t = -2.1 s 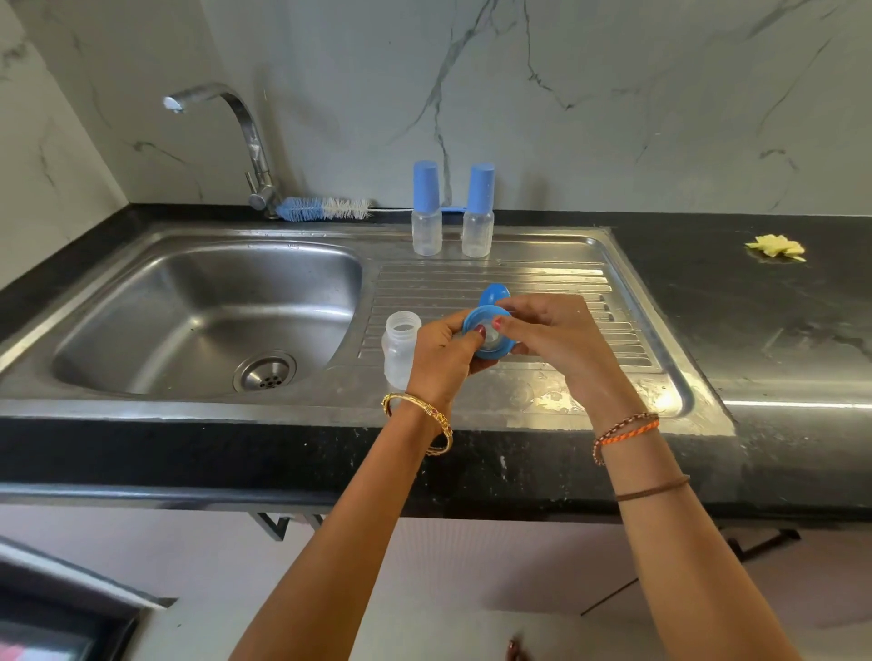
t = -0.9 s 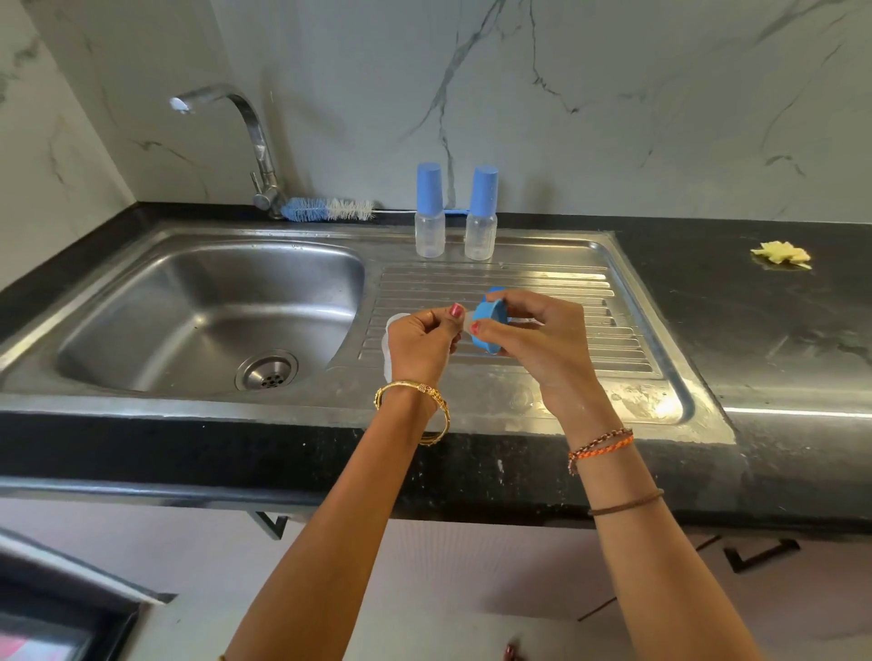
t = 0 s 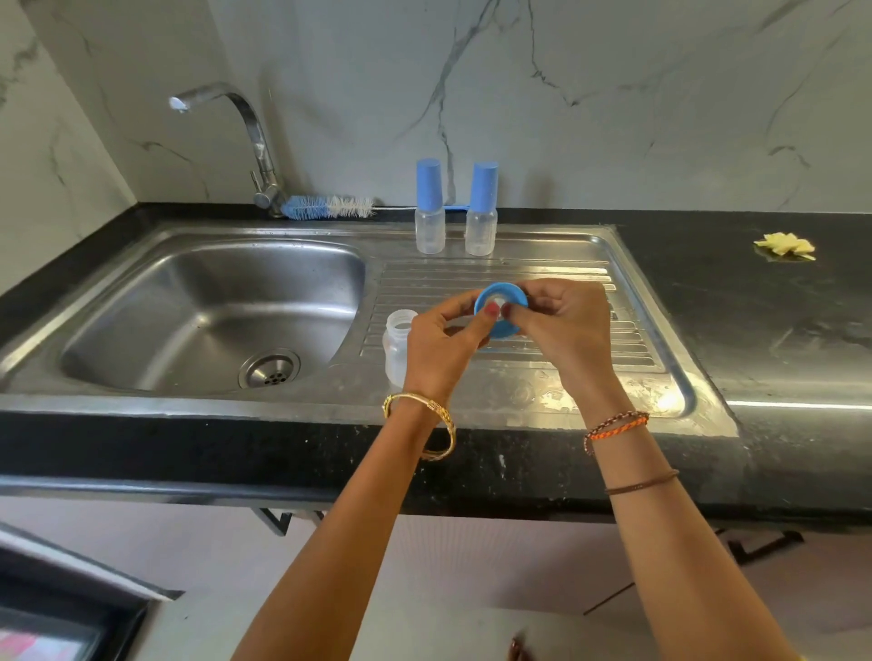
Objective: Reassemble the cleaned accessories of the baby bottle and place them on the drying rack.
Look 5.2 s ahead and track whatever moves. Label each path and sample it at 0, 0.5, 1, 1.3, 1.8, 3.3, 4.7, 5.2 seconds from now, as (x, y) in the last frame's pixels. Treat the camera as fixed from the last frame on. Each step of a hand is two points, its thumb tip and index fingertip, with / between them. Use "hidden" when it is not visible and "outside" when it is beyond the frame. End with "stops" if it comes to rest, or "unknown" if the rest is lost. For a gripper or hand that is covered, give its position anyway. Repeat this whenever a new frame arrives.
blue screw ring with clear nipple: (500, 309) (488, 313) (491, 311) (490, 305) (495, 300) (405, 319) stops
left hand: (487, 302)/(489, 296) (473, 303)/(465, 290) (473, 299)/(473, 286) (471, 300)/(472, 280) (484, 312)/(476, 281) (424, 359)/(406, 328) stops
right hand: (496, 300)/(506, 278) (485, 312)/(487, 287) (479, 312)/(478, 284) (485, 292)/(477, 270) (483, 283)/(480, 275) (392, 326)/(402, 297) (386, 340)/(408, 310) (392, 341)/(394, 299)

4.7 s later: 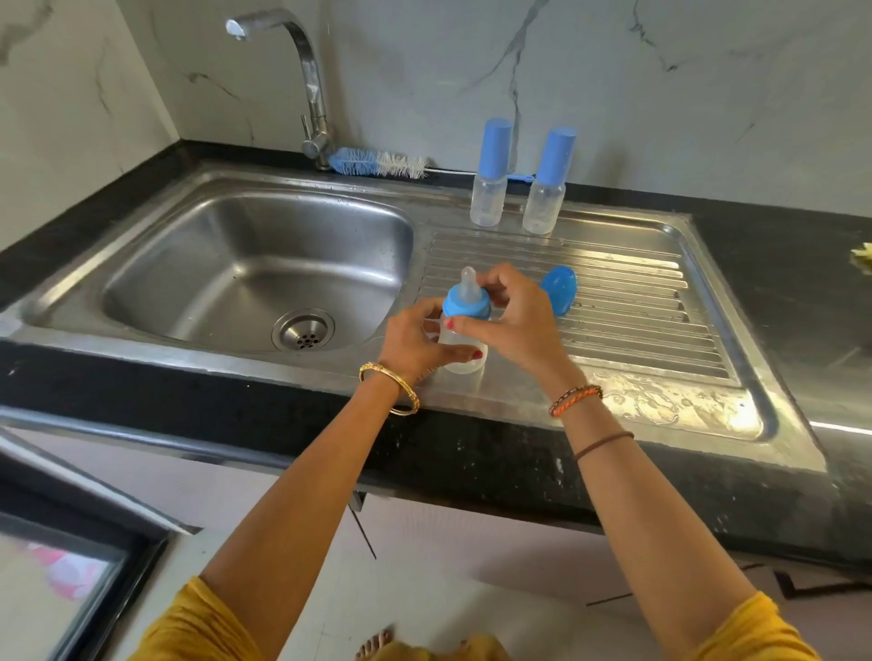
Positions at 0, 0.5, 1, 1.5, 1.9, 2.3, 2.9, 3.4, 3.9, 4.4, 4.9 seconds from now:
clear baby bottle body: (465, 346) (463, 343) (461, 342) (462, 341) (462, 343) (459, 343) (461, 348) (445, 344) (457, 347) (462, 345) (467, 344)
right hand: (444, 319)/(470, 288) (449, 320)/(455, 275) (461, 326)/(456, 278) (463, 326)/(462, 280) (453, 325)/(450, 277) (442, 313)/(465, 281) (446, 324)/(450, 281) (439, 304)/(459, 281) (433, 312)/(440, 302) (430, 285)/(452, 265) (529, 291)/(555, 262)

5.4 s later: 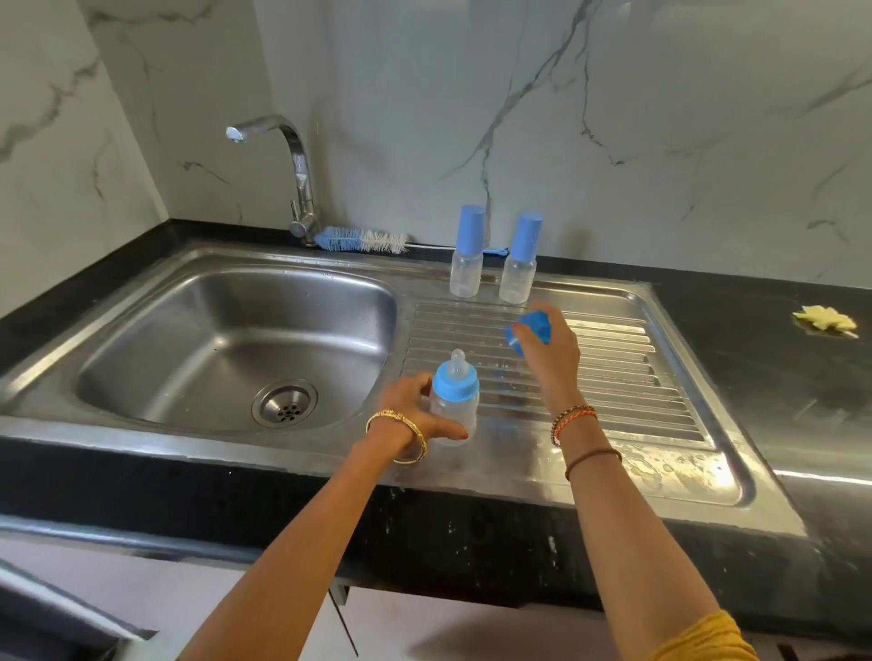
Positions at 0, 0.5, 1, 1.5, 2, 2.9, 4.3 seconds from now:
blue screw ring with clear nipple: (456, 380) (456, 379) (457, 381) (450, 384) (439, 390) hidden hidden
translucent blue dome cap: (529, 331) (507, 344) (480, 340) (499, 358) (446, 371) stops
left hand: (465, 429)/(445, 386) (464, 427)/(443, 392) (465, 431)/(445, 391) (454, 433)/(437, 395) (456, 431)/(439, 403) (459, 431)/(428, 412) (458, 435)/(434, 407)
right hand: (516, 321)/(532, 303) (500, 328)/(518, 312) (460, 346)/(478, 298) (480, 352)/(505, 329) (434, 385)/(441, 336) (419, 392)/(441, 343) (416, 363)/(436, 312)

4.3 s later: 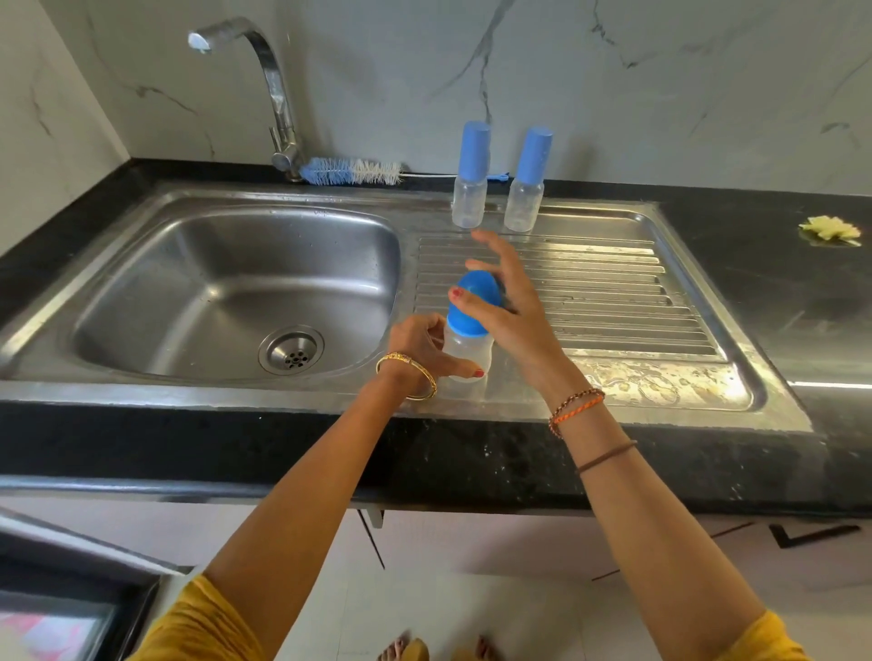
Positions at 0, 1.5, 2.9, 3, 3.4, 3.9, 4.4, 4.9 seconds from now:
clear baby bottle body: (467, 353) (468, 353) (582, 233) (589, 215) (571, 210) stops
translucent blue dome cap: (476, 300) (477, 300) (597, 187) (607, 172) (582, 170) stops
left hand: (482, 366)/(456, 340) (485, 360)/(458, 330) (603, 239)/(569, 230) (613, 222)/(584, 211) (587, 208)/(558, 199) (571, 227)/(555, 202) (574, 236)/(555, 205) (574, 233)/(554, 204)
right hand: (443, 294)/(461, 238) (448, 330)/(459, 294) (575, 200)/(583, 182) (580, 187)/(596, 164) (566, 184)/(580, 169) (564, 183)/(579, 169) (570, 184)/(578, 177) (562, 197)/(579, 178)

